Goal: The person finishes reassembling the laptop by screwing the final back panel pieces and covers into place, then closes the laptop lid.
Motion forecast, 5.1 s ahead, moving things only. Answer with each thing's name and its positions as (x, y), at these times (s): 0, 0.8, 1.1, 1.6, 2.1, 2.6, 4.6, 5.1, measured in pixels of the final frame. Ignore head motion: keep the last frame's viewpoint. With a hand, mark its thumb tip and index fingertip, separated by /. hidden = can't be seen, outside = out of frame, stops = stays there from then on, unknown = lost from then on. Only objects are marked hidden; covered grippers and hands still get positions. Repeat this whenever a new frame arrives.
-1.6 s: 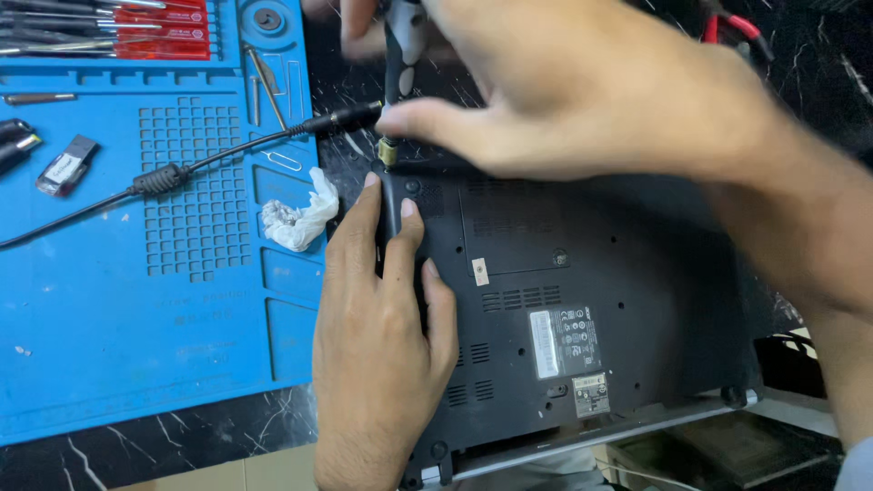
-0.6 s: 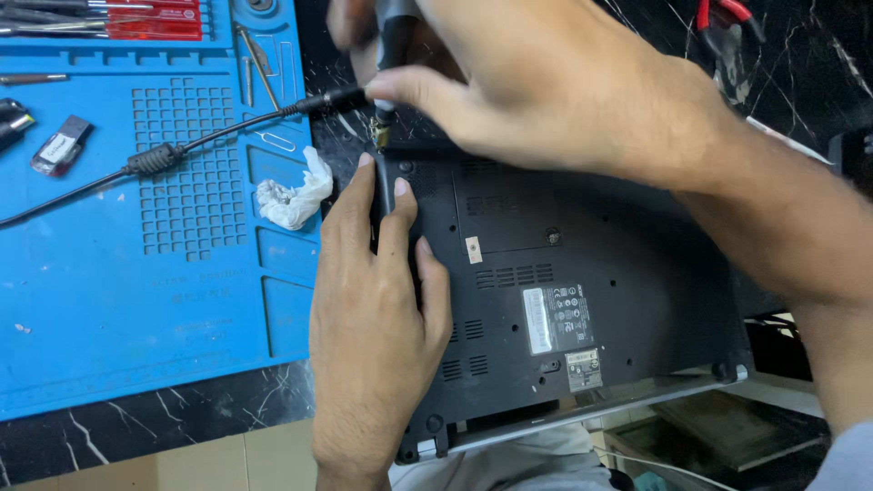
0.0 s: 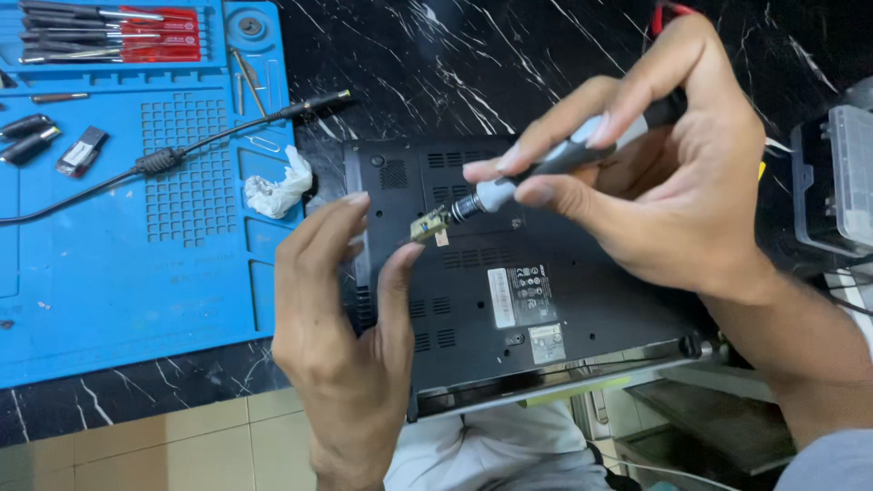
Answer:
gray and black precision screwdriver: (552, 162) (713, 285) (708, 303) (694, 288) (695, 159) (481, 51) (414, 60) (406, 70)
left hand: (407, 241)/(371, 204) (456, 299)/(463, 292) (478, 300)/(484, 296) (490, 309)/(501, 299) (488, 313)/(450, 236) (417, 206)/(410, 175) (407, 207)/(406, 183) (410, 209)/(409, 187)
right hand: (517, 180)/(601, 130) (710, 301)/(811, 277) (722, 326)/(831, 303) (691, 306)/(809, 286) (706, 160)/(820, 116) (454, 80)/(468, 15) (390, 82)/(415, 77) (390, 99)/(393, 67)

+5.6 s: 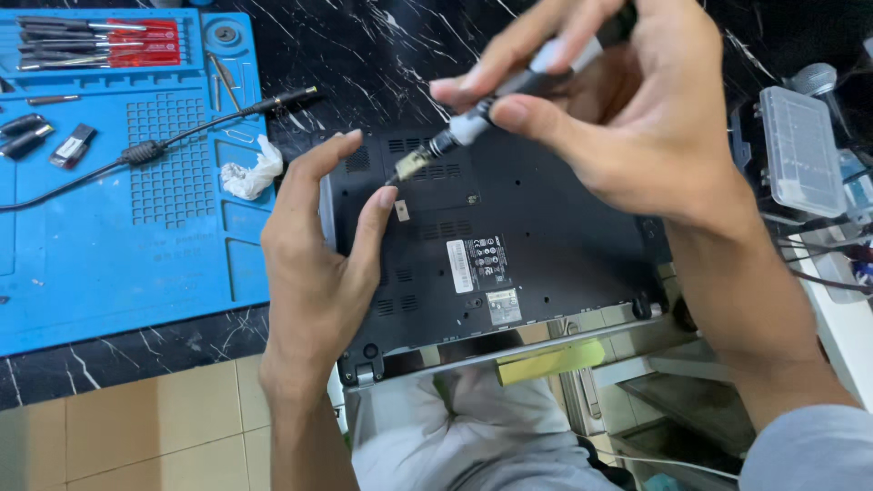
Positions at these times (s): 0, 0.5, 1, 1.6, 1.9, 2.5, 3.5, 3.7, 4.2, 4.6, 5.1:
gray and black precision screwdriver: (511, 91) (675, 220) (658, 227) (660, 212) (667, 219) (659, 238) (680, 239) (679, 242) (676, 242) (666, 230) (625, 35)
left hand: (383, 192)/(360, 146) (541, 257)/(558, 244) (558, 243)/(568, 245) (515, 233)/(531, 238) (528, 225)/(552, 231) (524, 230)/(547, 242) (516, 242)/(541, 253) (526, 251)/(513, 245) (530, 251)/(509, 240) (522, 239)/(498, 228) (509, 199)/(494, 137)
right hand: (486, 101)/(544, 69) (671, 238)/(767, 215) (667, 229)/(741, 220) (677, 216)/(744, 213) (683, 224)/(751, 223) (672, 245)/(739, 240) (696, 244)/(766, 244) (700, 247)/(770, 245) (697, 244)/(769, 245) (698, 224)/(751, 223) (603, 37)/outside

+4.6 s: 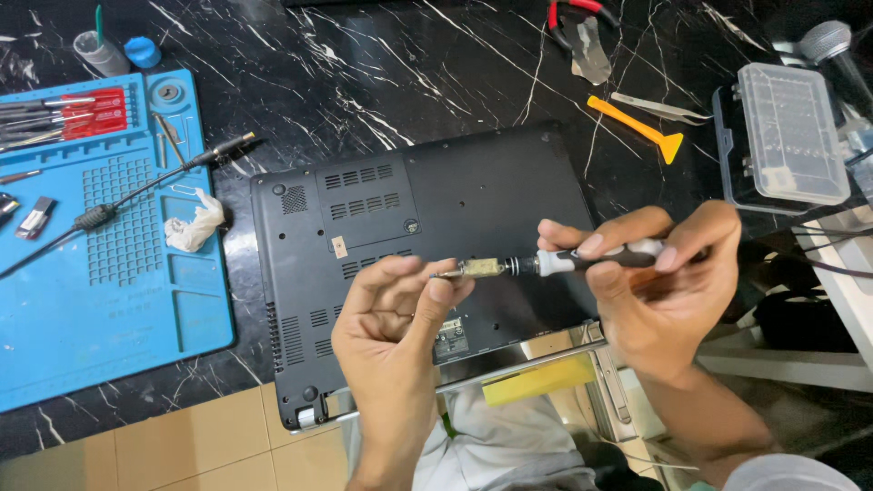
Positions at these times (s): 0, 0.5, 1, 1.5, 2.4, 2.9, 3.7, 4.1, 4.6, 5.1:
gray and black precision screwdriver: (580, 259) (518, 53) (465, 63) (464, 61) (511, 51) (611, 170) (707, 236) (696, 236) (725, 78) (660, 49)
left hand: (427, 281)/(408, 268) (439, 228)/(419, 166) (446, 213)/(436, 134) (447, 212)/(432, 131) (454, 207)/(431, 128) (502, 198)/(508, 195) (540, 235)/(523, 233) (554, 235)/(537, 231) (554, 198)/(539, 133) (559, 178)/(539, 123)
right hand: (609, 252)/(671, 246) (496, 57)/(526, 14) (445, 88)/(457, 53) (421, 82)/(459, 32) (488, 82)/(514, 44) (630, 156)/(668, 144) (753, 237)/(788, 233) (734, 232)/(771, 229) (729, 60)/(790, 32) (636, 49)/outside

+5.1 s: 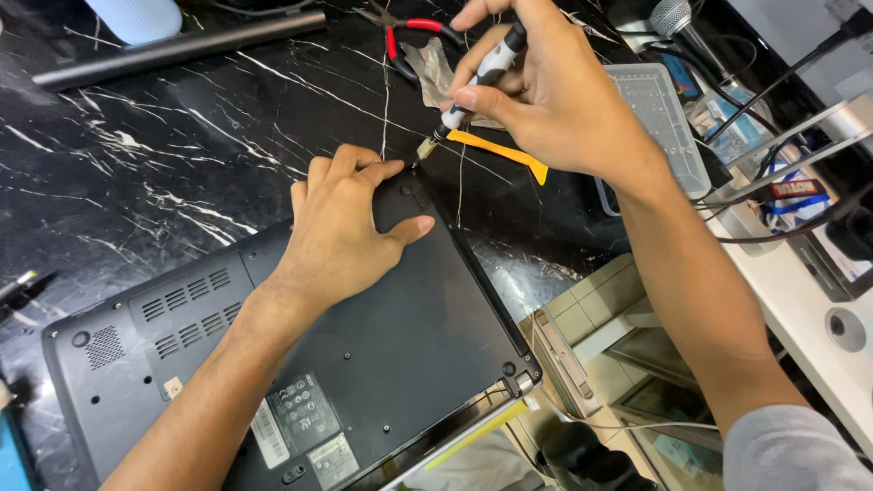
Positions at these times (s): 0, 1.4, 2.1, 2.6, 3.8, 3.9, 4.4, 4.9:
gray and black precision screwdriver: (477, 86) (419, 90) (433, 93) (432, 84) (424, 93) (427, 93) (425, 93) (528, 143)
left hand: (429, 224)/(398, 164) (425, 221)/(401, 168) (426, 221)/(399, 167) (425, 217)/(399, 163) (426, 220)/(401, 167) (425, 220)/(402, 168) (426, 220)/(401, 167) (415, 257)/(353, 166)
right hand: (455, 88)/(465, 28) (391, 113)/(414, 59) (394, 119)/(430, 69) (385, 102)/(431, 56) (402, 128)/(413, 82) (396, 119)/(421, 70) (401, 130)/(411, 81) (489, 126)/(571, 99)

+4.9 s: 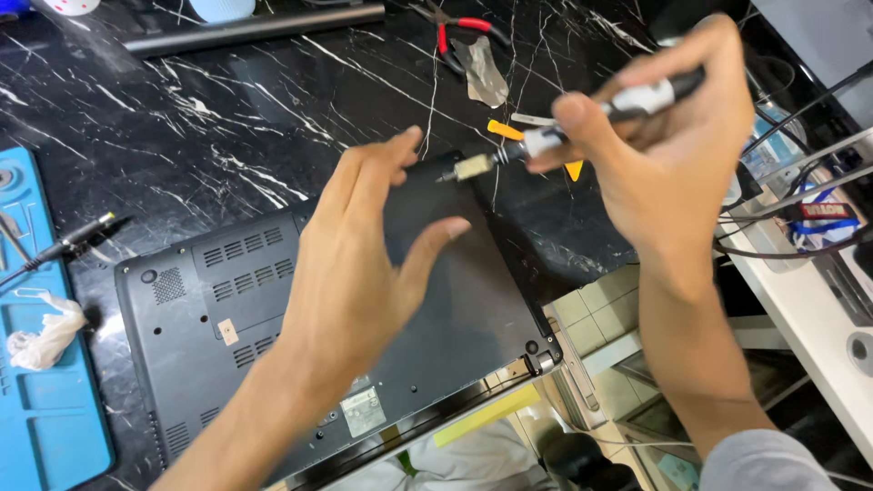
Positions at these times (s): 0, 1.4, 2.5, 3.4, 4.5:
gray and black precision screwdriver: (580, 125) (547, 254) (609, 211) (609, 139) (535, 160)
left hand: (460, 227)/(413, 139) (352, 299)/(337, 310) (475, 218)/(424, 219) (493, 259)/(456, 147) (298, 215)/(331, 197)
right hand: (546, 107)/(623, 88) (551, 269)/(624, 233) (611, 223)/(677, 208) (593, 151)/(663, 97) (526, 174)/(556, 136)

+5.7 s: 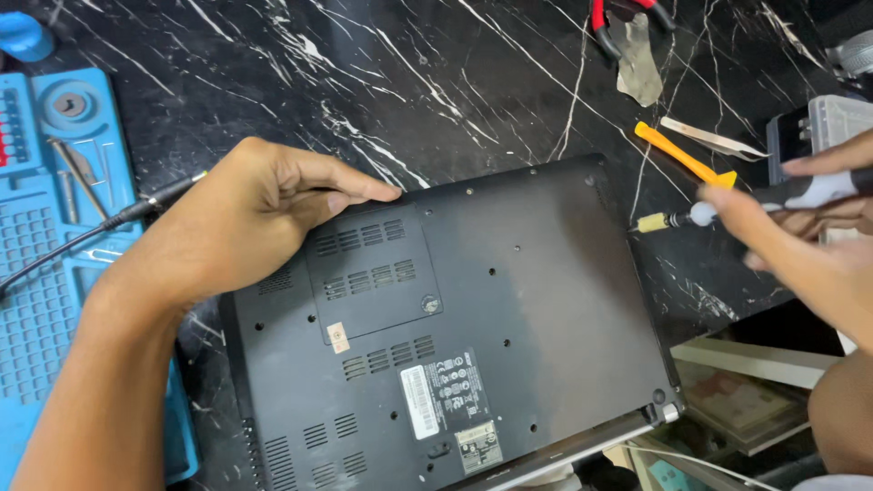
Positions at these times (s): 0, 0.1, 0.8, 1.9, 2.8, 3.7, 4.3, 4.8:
gray and black precision screwdriver: (757, 202) (759, 217) (834, 199) (825, 240) (758, 335) (800, 402) stops
black laptop with silver lid: (443, 334) (443, 340) (409, 323) (419, 323) (441, 313) (453, 352) hidden hidden
left hand: (347, 201)/(401, 203) (344, 207)/(397, 210) (520, 256)/(526, 190) (476, 217)/(503, 189) (359, 470)/(305, 437) outside unknown
right hand: (721, 186)/(764, 241) (823, 160)/(729, 159) (698, 188)/(816, 164) (710, 214)/(806, 187) (713, 312)/(722, 288) (695, 432)/(669, 332) unknown

